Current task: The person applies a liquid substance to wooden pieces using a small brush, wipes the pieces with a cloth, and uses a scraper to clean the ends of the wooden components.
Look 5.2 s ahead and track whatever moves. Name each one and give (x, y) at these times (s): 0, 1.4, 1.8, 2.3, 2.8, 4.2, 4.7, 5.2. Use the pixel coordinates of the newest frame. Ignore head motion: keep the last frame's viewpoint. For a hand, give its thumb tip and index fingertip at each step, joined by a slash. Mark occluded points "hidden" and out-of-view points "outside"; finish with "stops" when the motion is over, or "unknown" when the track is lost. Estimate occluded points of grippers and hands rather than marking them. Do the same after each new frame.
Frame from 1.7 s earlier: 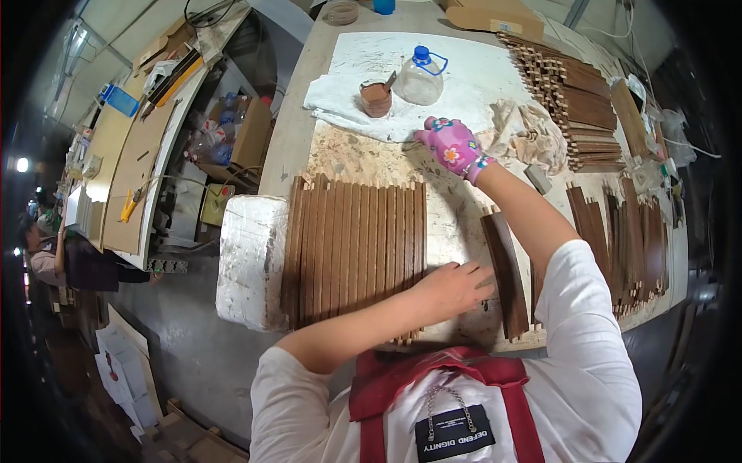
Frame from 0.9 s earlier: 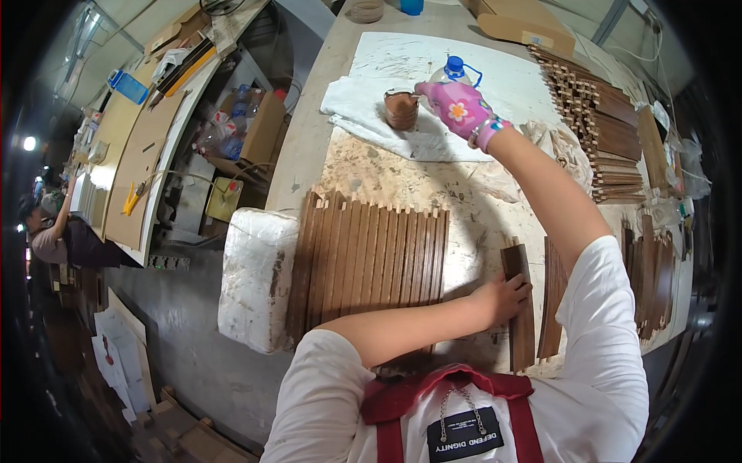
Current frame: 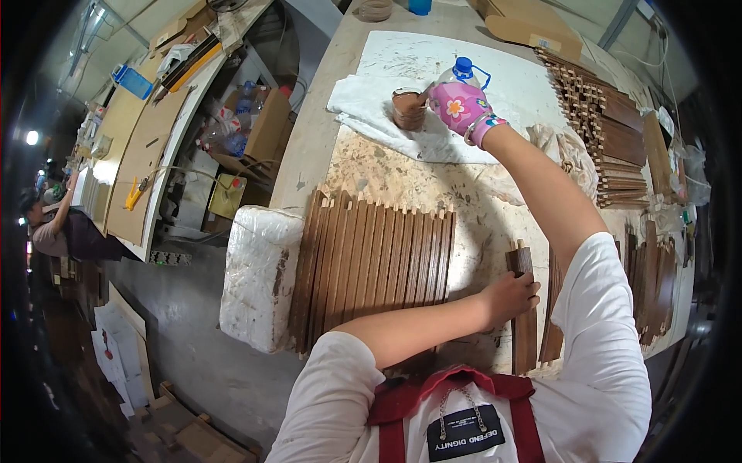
brown wooden slat with dowels: (524, 309) (488, 316) (489, 316) (485, 315) (484, 316) (510, 303) stops
small thin brush: (427, 98) (569, 328) (563, 327) (561, 329) (557, 329) (560, 347) stops
left hand: (506, 311)/(530, 296) (448, 331)/(467, 286) (452, 330)/(470, 287) (445, 330)/(469, 288) (445, 330)/(471, 290) (492, 297)/(524, 293) (529, 325)/(547, 314) (528, 326)/(548, 314)
right hand: (435, 102)/(437, 102) (580, 336)/(574, 329) (574, 338)/(568, 325) (573, 337)/(567, 329) (569, 335)/(564, 330) (571, 352)/(565, 348) stops

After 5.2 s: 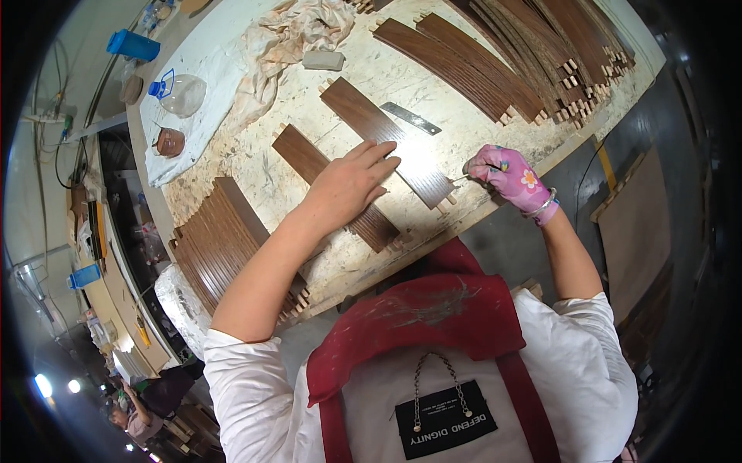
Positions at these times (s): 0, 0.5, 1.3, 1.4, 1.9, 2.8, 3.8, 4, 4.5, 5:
brown wooden slat with dowels: (335, 189) (335, 189) (335, 189) (335, 189) (339, 188) (313, 182) (316, 169) (312, 174) (251, 82) (238, 50)
small thin brush: (463, 178) (462, 174) (464, 171) (465, 172) (465, 158) (413, 209) (355, 144) (383, 129) (506, 140) (516, 155)
right hand: (477, 171)/(475, 176) (478, 170)/(474, 173) (476, 167)/(474, 169) (476, 167)/(474, 168) (476, 156)/(472, 154) (429, 204)/(429, 202) (364, 142)/(360, 135) (397, 126)/(395, 130) (516, 138)/(507, 138) (530, 157)/(526, 158)

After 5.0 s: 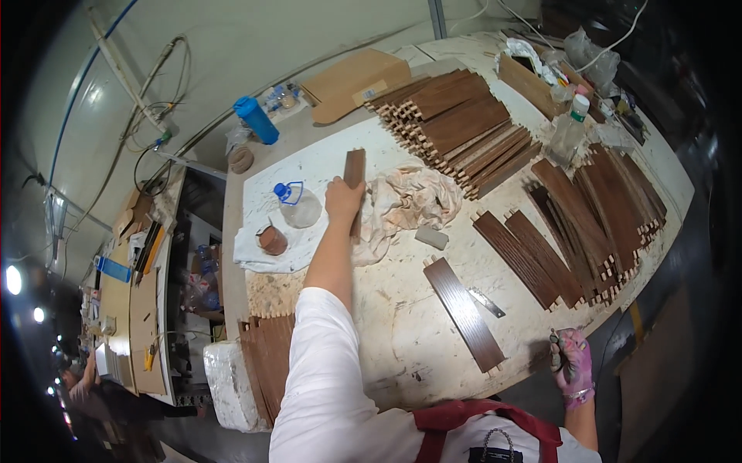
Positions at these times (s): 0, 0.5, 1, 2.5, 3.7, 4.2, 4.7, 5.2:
brown wooden slat with dowels: (464, 314) (464, 314) (466, 313) (346, 187) (347, 175) stops
brown wooden slat with dowels: hidden hidden hidden hidden (335, 358) (335, 358) (340, 356) (354, 346)
small thin brush: (554, 333) (550, 332) (572, 324) (535, 302) (336, 254) (317, 229) hidden hidden
left hand: (364, 185)/(341, 185) (368, 175)/(358, 163) (442, 315)/(468, 294) (353, 173)/(330, 181) (315, 386)/(304, 373) (345, 330)/(312, 307) (325, 314)/(308, 296) (307, 301)/(314, 287)
right hand: (564, 334)/(561, 335) (561, 334)/(558, 337) (582, 330)/(573, 328) (545, 306)/(541, 304) (334, 250)/(334, 252) (316, 229)/(319, 231) (316, 249)/(314, 237) (491, 269)/(493, 251)

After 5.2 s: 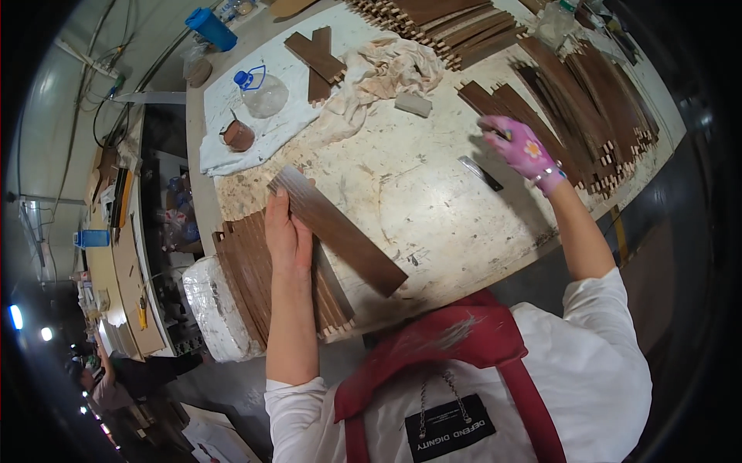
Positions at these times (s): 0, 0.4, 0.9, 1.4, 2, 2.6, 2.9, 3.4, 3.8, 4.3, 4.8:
brown wooden slat with dowels: (339, 230) (380, 226) (388, 225) (389, 223) (332, 234) (315, 226) (307, 204) (306, 207) (305, 218) (332, 233) (312, 232)
flat metal scraper blade: (480, 174) (476, 167) (466, 176) (452, 189) (441, 147) (403, 107) (449, 141) stops
gray and brown sponge block: (413, 105) (413, 105) (413, 105) (413, 105) (413, 105) (407, 96) (404, 92) (423, 107) (424, 179) (409, 257) (428, 199)
left hand: (279, 187)/(286, 172) (329, 180)/(345, 162) (348, 175)/(352, 163) (349, 175)/(346, 159) (272, 182)/(278, 159) (276, 161)/(284, 144) (250, 151)/(255, 132) (243, 157)/(243, 137) (238, 168)/(234, 151) (259, 184)/(290, 159) (270, 199)/(274, 168)
right hand: (483, 137)/(483, 121) (495, 182)/(498, 174) (486, 186)/(490, 177) (472, 204)/(460, 185) (458, 155)/(456, 149) (412, 114)/(412, 97) (405, 112)/(405, 96) (425, 117)/(422, 92) (422, 180)/(414, 164) (413, 248)/(393, 244) (432, 199)/(415, 186)

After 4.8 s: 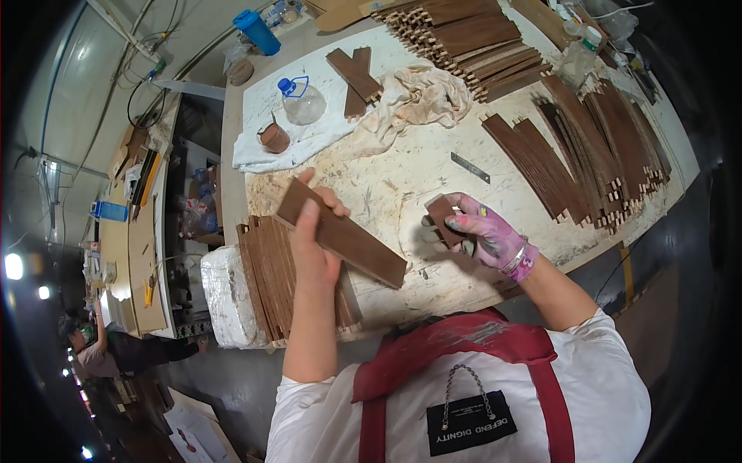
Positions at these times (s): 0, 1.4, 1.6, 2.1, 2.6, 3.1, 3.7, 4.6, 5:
brown wooden slat with dowels: (342, 235) (389, 236) (398, 231) (403, 216) stops
gray and brown sponge block: (446, 221) (400, 144) (391, 145) (370, 141) (289, 112) (264, 124) (283, 121) (284, 126) (279, 115)
flat metal stirring strip: (274, 118) (274, 118) (274, 118) (270, 116) (258, 122) (247, 128) (247, 133) stops
left hand: (306, 201)/(312, 174) (362, 172)/(371, 169) (379, 173)/(385, 176) (283, 123)/(276, 124) (249, 118)/(248, 121) (240, 121)/(242, 124) (242, 126)/(244, 129) (251, 121)/(249, 123) (252, 120)/(250, 123)
right hand: (450, 221)/(436, 208) (405, 130)/(387, 125) (405, 127)/(387, 131) (372, 129)/(365, 131) (298, 123)/(289, 106) (273, 118)/(264, 120) (278, 118)/(279, 118) (280, 115)/(282, 118) (281, 118)/(281, 110)

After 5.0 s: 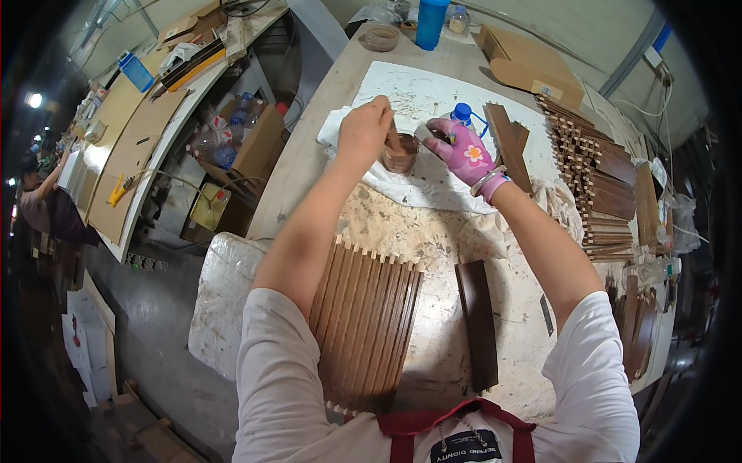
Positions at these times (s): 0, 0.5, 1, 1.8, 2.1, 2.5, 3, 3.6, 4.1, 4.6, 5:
brown wooden slat with dowels: (479, 325) (479, 325) (474, 330) (457, 354) (484, 361) (491, 365) (477, 368) (460, 375) (445, 363) (453, 371) (483, 344)
gray and brown sponge block: (428, 137) (433, 154) (511, 308) (552, 348) (570, 370) (575, 371) (594, 357) (569, 374) (567, 333) (561, 359) (545, 415)
left hand: (394, 115)/(387, 116) (379, 118)/(372, 119) (478, 305)/(460, 257) (469, 336)/(469, 306) (497, 374)/(494, 318) (505, 380)/(504, 326) (479, 331)/(497, 325) (492, 343)/(491, 352) (469, 321)/(481, 325) (463, 366)/(475, 356) (484, 316)/(498, 318)
right hand: (427, 142)/(426, 130) (445, 164)/(435, 151) (526, 306)/(509, 293) (563, 355)/(556, 327) (565, 380)/(583, 350) (569, 381)/(589, 351) (590, 369)/(604, 337) (568, 390)/(577, 352) (568, 342)/(571, 316) (569, 366)/(566, 343) (539, 431)/(552, 406)

